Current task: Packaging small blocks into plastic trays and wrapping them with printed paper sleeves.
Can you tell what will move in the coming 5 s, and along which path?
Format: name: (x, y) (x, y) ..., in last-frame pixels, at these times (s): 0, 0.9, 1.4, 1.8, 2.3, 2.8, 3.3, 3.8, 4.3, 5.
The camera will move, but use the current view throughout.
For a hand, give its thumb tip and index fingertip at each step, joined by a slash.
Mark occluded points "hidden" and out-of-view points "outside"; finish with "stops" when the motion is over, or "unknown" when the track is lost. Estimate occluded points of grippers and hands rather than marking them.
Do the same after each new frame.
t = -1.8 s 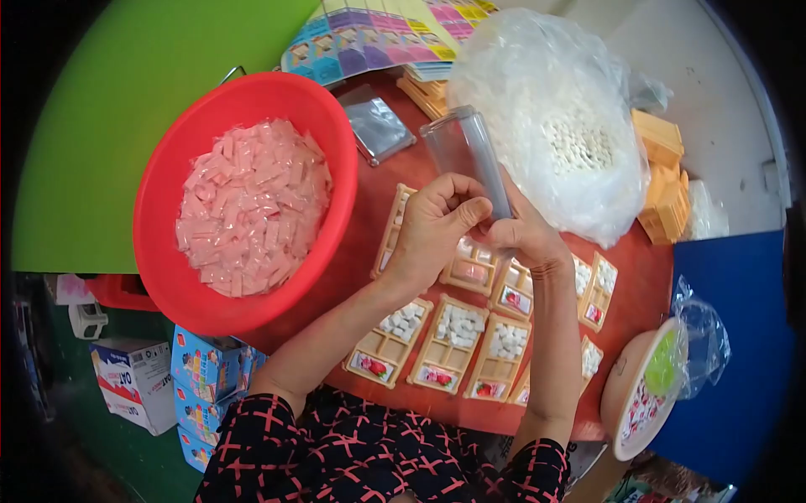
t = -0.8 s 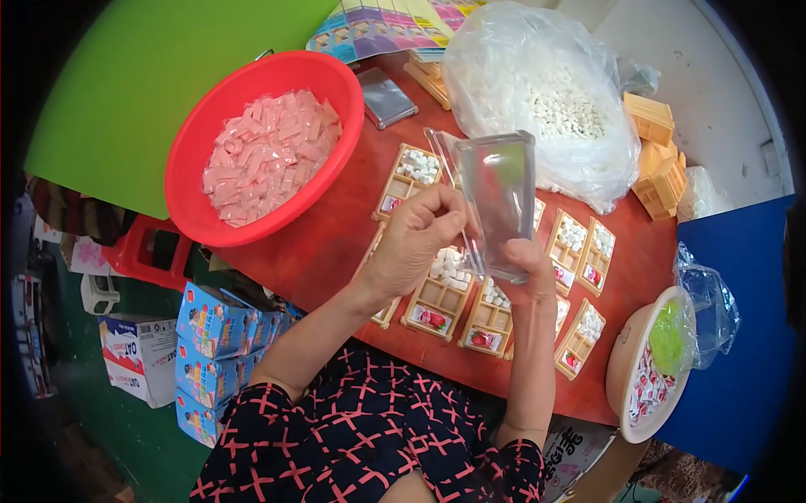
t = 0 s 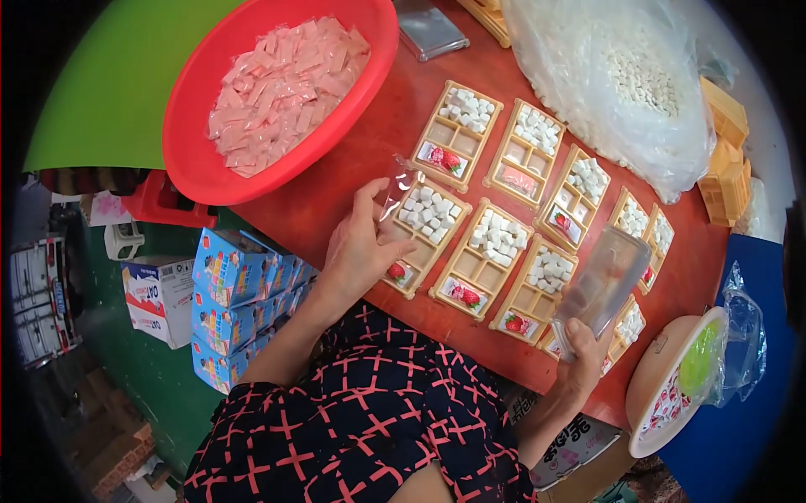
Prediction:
stack of clear plastic lids: (602, 287) (602, 283) (582, 264) (550, 228) (525, 230) (557, 210) (598, 250) (573, 238) (574, 262) (626, 277)
clear plastic lid: (405, 229) (417, 222) (417, 206) (399, 213) stops
clear plastic lid: hidden hidden hidden hidden hidden (520, 193) (472, 114) stops
clear plastic lid: hidden hidden hidden hidden hidden hidden hidden hidden (566, 266) (527, 147)
left hand: (401, 247)/(379, 185) (424, 266)/(445, 211) (439, 237)/(454, 188) (467, 246)/(466, 200) (517, 254)/(521, 252) (521, 234)/(519, 199) (466, 116)/(448, 71) (565, 271)/(567, 268) (566, 278)/(563, 281) (518, 154)/(501, 104)
right hand: (573, 322)/(600, 278) (570, 323)/(603, 274) (552, 309)/(585, 250) (519, 281)/(553, 207) (509, 301)/(523, 205) (501, 247)/(574, 193) (568, 280)/(600, 238) (547, 294)/(569, 221) (566, 321)/(569, 242) (596, 298)/(628, 266)

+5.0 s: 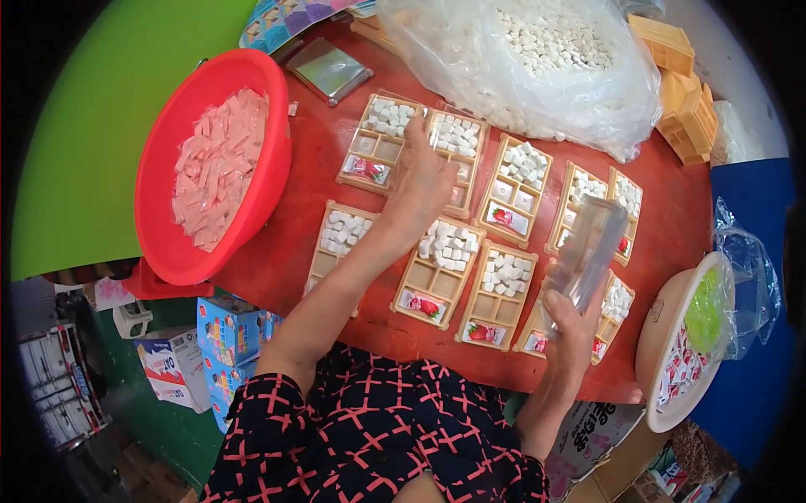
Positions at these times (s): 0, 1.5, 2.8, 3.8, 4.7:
stack of clear plastic lids: (586, 258) (563, 293) (610, 282) (621, 294) (602, 299)
clear plastic lid: hidden (549, 291) (503, 182) (514, 178) (514, 178)
left hand: (446, 165)/(416, 121) (563, 308)/(563, 316) (487, 185)/(497, 154) (602, 296)/(602, 297) (571, 330)/(573, 333)
right hand: (550, 292)/(590, 244) (565, 361)/(555, 267) (591, 316)/(610, 265) (592, 341)/(622, 275) (570, 362)/(601, 285)

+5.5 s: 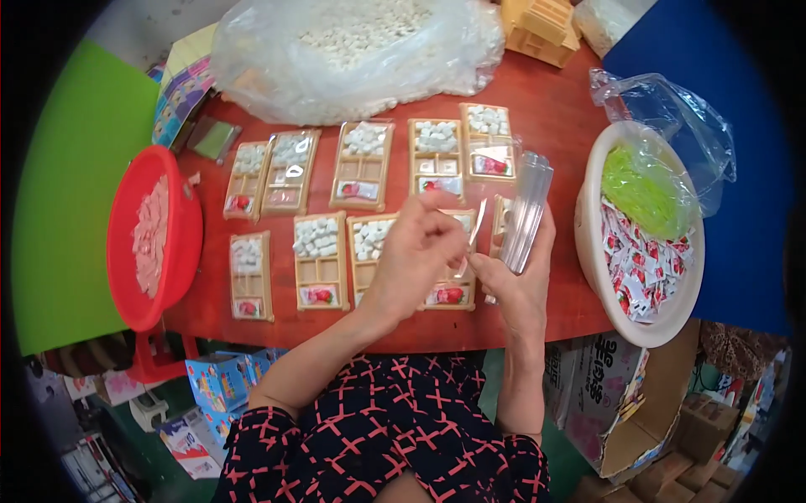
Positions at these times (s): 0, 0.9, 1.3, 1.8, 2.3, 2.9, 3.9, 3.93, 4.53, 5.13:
stack of clear plastic lids: (524, 216) (491, 215) (474, 226) (467, 226) (450, 218) (466, 229) (494, 230) (498, 231) (524, 226) (532, 223)
clear plastic lid: (474, 233) (465, 204) (448, 214) (443, 216) (425, 209) (443, 221) (471, 236) (473, 237) (438, 160) (435, 169)
left hand: (460, 235)/(455, 206) (472, 239)/(465, 228) (460, 245)/(447, 237) (456, 247)/(445, 238) (424, 241)/(419, 237) (448, 259)/(447, 257) (456, 247)/(457, 226) (456, 245)/(457, 225) (423, 169)/(411, 145) (452, 174)/(440, 137)
right hand: (480, 256)/(535, 201) (482, 288)/(480, 201) (463, 304)/(458, 207) (452, 304)/(451, 207) (433, 293)/(431, 201) (447, 307)/(445, 212) (455, 269)/(491, 212) (456, 268)/(496, 213) (493, 254)/(531, 210) (507, 257)/(531, 211)

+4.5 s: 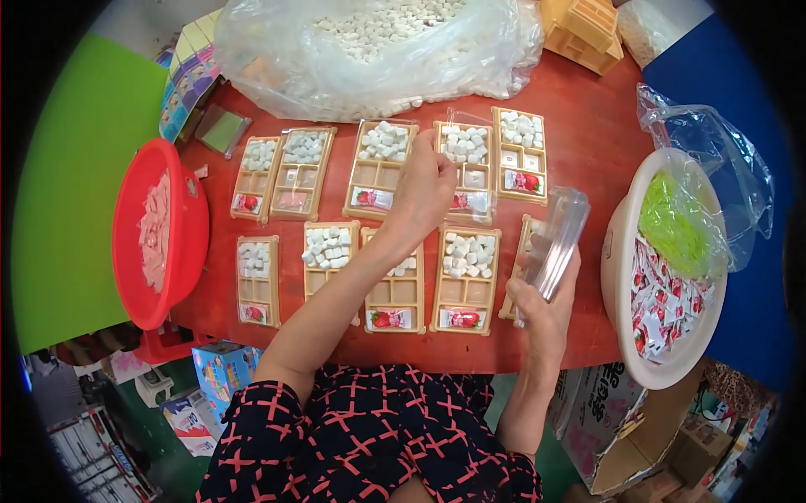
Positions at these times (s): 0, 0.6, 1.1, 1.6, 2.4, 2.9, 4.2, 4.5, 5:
stack of clear plastic lids: (554, 249) (563, 247) (539, 240) (523, 252) (576, 220) (580, 236) (584, 259) (571, 268) (500, 308)
clear plastic lid: hidden hidden hidden (507, 259) (525, 137) (548, 151) stops
left hand: (449, 170)/(437, 140) (479, 176)/(469, 135) (533, 252)/(532, 240) (523, 270)/(522, 276) (518, 153)/(506, 131) (532, 157)/(520, 138) (560, 192)/(547, 131) (538, 224)/(533, 212) (492, 330)/(493, 331)
right hand: (517, 280)/(563, 230) (532, 286)/(562, 230) (529, 282)/(533, 218) (528, 309)/(522, 232) (533, 252)/(589, 205) (545, 267)/(588, 214) (550, 313)/(581, 242) (537, 317)/(566, 246) (475, 367)/(497, 282)

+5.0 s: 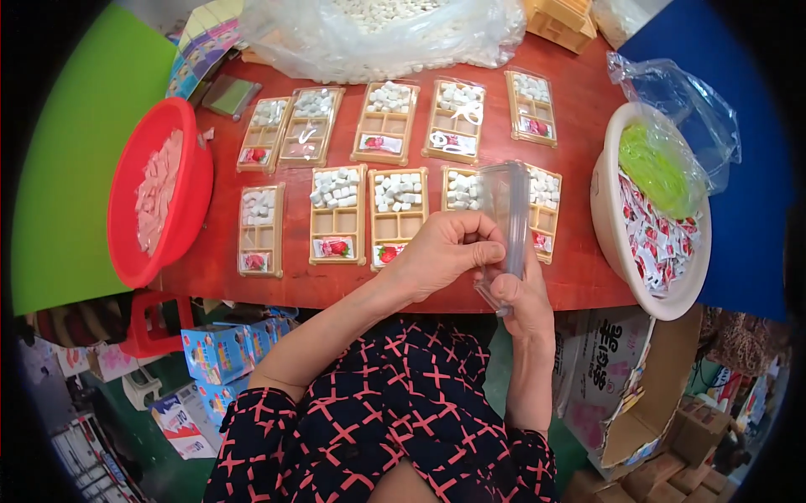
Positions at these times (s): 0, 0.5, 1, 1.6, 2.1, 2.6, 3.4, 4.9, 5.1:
stack of clear plastic lids: (506, 230) (454, 216) (460, 205) (439, 210) (473, 210) (473, 202) (420, 224) (453, 221) (503, 218)
clear plastic lid: hidden hidden (417, 228) (374, 223) (337, 214) (341, 214) (323, 216) stops
left hand: (502, 248)/(502, 250) (452, 241)/(457, 242) (425, 238)/(428, 238) (382, 224)/(387, 212) (331, 222)/(313, 193) (376, 236)/(366, 185) (417, 249)/(422, 248) (405, 238)/(399, 206) (396, 232)/(381, 195)
right hand: (491, 281)/(499, 215) (460, 278)/(457, 222) (429, 262)/(457, 207) (397, 260)/(455, 182) (440, 251)/(478, 196) (441, 249)/(475, 190) (403, 296)/(422, 198) (417, 265)/(475, 187) (452, 262)/(504, 198)

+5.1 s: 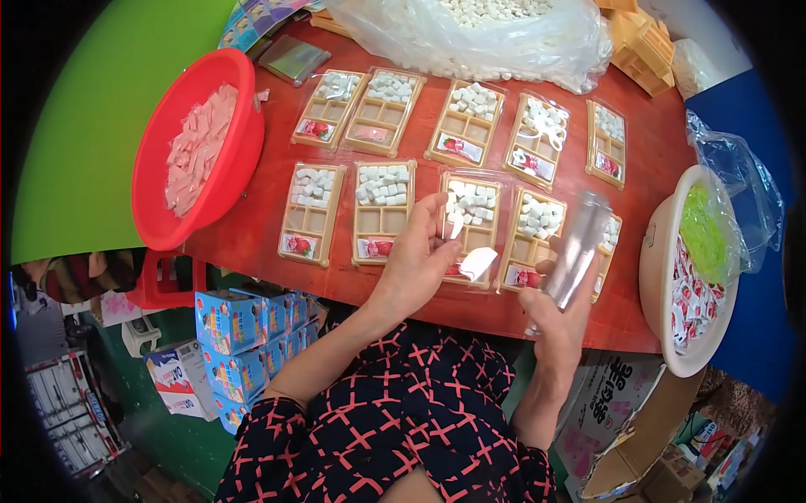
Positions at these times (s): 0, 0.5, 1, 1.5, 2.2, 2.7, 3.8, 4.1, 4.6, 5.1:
stack of clear plastic lids: (573, 255) (574, 257) (553, 264) (534, 270) (538, 261) (577, 270) (605, 284) (585, 281) (555, 280) (581, 286)
clear plastic lid: hidden hidden hidden (518, 267) (518, 260) (539, 265) (522, 237) (520, 220) stops
left hand: (460, 244)/(450, 201) (455, 234)/(474, 194) (517, 283)/(520, 268) (528, 294)/(527, 293) (530, 278)/(533, 276) (532, 275)/(534, 277) (527, 253)/(553, 226) (563, 291)/(564, 276) (552, 304)/(550, 302) (559, 284)/(558, 252)
right hand: (520, 291)/(573, 233) (547, 296)/(571, 241) (531, 313)/(549, 237) (515, 331)/(533, 241) (523, 325)/(533, 232) (544, 312)/(571, 245) (587, 316)/(599, 265) (564, 324)/(584, 255) (544, 340)/(549, 257) (545, 313)/(614, 268)

